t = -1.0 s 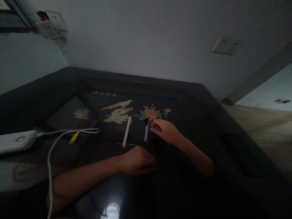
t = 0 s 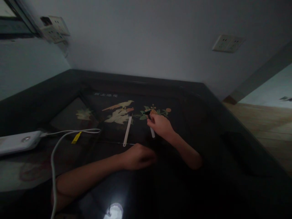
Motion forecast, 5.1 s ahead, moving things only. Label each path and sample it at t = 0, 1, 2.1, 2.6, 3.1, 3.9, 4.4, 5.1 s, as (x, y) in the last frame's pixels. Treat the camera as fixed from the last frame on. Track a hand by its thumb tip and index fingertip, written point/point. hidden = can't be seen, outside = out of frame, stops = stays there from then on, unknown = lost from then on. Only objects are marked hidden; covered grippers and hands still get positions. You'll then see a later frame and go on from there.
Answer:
black and silver razor handle: (151, 127) (174, 143) (173, 146) (173, 146) (172, 146) (172, 146) (171, 145) (176, 138)
razor blade cartridge: (147, 113) (162, 137) (159, 138) (159, 138) (159, 138) (158, 139) (158, 138) (153, 130)
left hand: (154, 163)/(153, 165) (161, 143)/(160, 137) (162, 143)/(160, 135) (162, 143)/(159, 136) (161, 143)/(159, 137) (161, 142)/(159, 137) (161, 142)/(158, 137) (152, 131)/(156, 131)
right hand: (149, 120)/(151, 124) (169, 143)/(166, 133) (168, 146)/(164, 137) (168, 146)/(164, 137) (169, 147)/(163, 137) (169, 147)/(162, 137) (170, 147)/(164, 137) (172, 139)/(170, 130)

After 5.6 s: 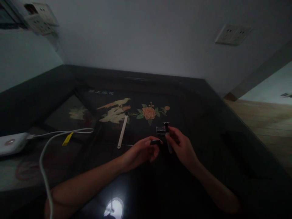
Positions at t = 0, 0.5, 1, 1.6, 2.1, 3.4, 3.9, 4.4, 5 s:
black and silver razor handle: (168, 139) (149, 127) (146, 129) (148, 132) hidden (148, 134) stops
razor blade cartridge: (156, 142) (156, 145) (157, 146) (157, 145) (160, 165) (161, 162) (163, 147) (163, 156) (162, 155)
white cleaning brush: (123, 130) (123, 130) (123, 130) (123, 130) (123, 130) (148, 114) (177, 143) (171, 149) (171, 148)
left hand: (151, 140)/(161, 142) (151, 144)/(161, 145) (152, 143)/(163, 147) (151, 144)/(163, 146) (152, 166)/(166, 168) (154, 168)/(166, 162) (166, 154)/(161, 141) (164, 164)/(160, 150) (164, 164)/(159, 150)
right hand: (166, 135)/(165, 129) (149, 128)/(148, 126) (147, 129)/(146, 128) (148, 125)/(149, 126) (133, 127)/(136, 129) (147, 117)/(147, 118) (169, 150)/(165, 151) (164, 155)/(165, 162) (165, 154)/(164, 159)

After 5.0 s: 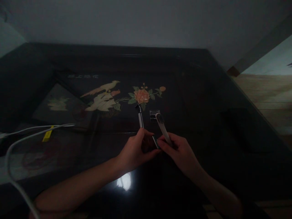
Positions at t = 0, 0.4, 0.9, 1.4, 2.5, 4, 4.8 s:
razor blade cartridge: (156, 142) (158, 141) (161, 142) (160, 154) (158, 151) (159, 151) (157, 145)
white cleaning brush: (166, 134) (169, 134) (174, 134) (170, 142) (170, 144) (174, 144) (164, 153)
left hand: (158, 151)/(152, 137) (157, 149)/(155, 135) (156, 138)/(162, 149) (156, 149)/(164, 157) (158, 151)/(163, 146) (158, 155)/(162, 150) (157, 148)/(162, 148)
right hand: (158, 141)/(157, 146) (160, 139)/(161, 145) (163, 140)/(164, 146) (157, 151)/(161, 158) (157, 149)/(157, 149) (159, 149)/(157, 147) (162, 147)/(154, 141)

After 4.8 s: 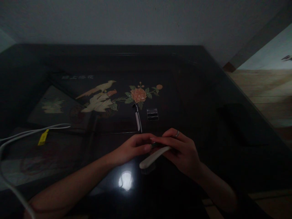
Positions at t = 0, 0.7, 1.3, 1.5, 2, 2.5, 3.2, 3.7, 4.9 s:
razor blade cartridge: (154, 144) (153, 148) (154, 151) (151, 139) (140, 120) (140, 120) (140, 123) (141, 122) (142, 121)
white cleaning brush: (161, 151) (162, 156) (161, 155) (166, 134) (160, 121) (158, 126) (155, 128) (156, 126) (153, 132)
left hand: (153, 146)/(159, 147) (155, 154)/(161, 146) (157, 161)/(159, 151) (152, 149)/(155, 137) (140, 127)/(144, 116) (140, 125)/(142, 118) (143, 125)/(145, 117) (143, 126)/(145, 118) (142, 128)/(145, 118)
right hand: (159, 146)/(150, 140) (157, 147)/(150, 145) (156, 151)/(151, 150) (161, 140)/(154, 132) (165, 131)/(157, 119) (161, 135)/(153, 125) (161, 137)/(152, 126) (163, 136)/(154, 123) (159, 144)/(150, 131)

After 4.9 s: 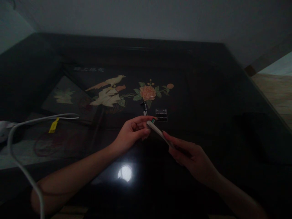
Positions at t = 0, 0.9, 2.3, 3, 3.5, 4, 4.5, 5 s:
white cleaning brush: (163, 136) (164, 135) (163, 135) (163, 136) (165, 132) (164, 134) (163, 135) (166, 130)
right hand: (168, 150)/(160, 134) (168, 149)/(160, 133) (167, 150)/(160, 134) (168, 151)/(160, 134) (169, 145)/(162, 130) (169, 149)/(162, 132) (168, 150)/(161, 133) (170, 144)/(163, 128)

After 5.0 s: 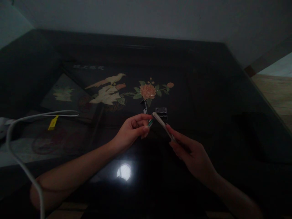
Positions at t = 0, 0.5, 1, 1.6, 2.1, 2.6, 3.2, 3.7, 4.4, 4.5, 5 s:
white cleaning brush: (166, 128) (163, 133) (167, 128) (163, 133) (166, 129) (163, 133) (165, 130) (163, 130) (161, 134) (161, 133) (165, 127)
right hand: (170, 142)/(163, 126) (167, 148)/(160, 131) (171, 141)/(164, 126) (168, 147)/(159, 131) (169, 144)/(162, 128) (168, 147)/(160, 130) (169, 145)/(162, 127) (168, 144)/(161, 128) (165, 148)/(159, 130) (165, 148)/(158, 130) (170, 141)/(163, 125)

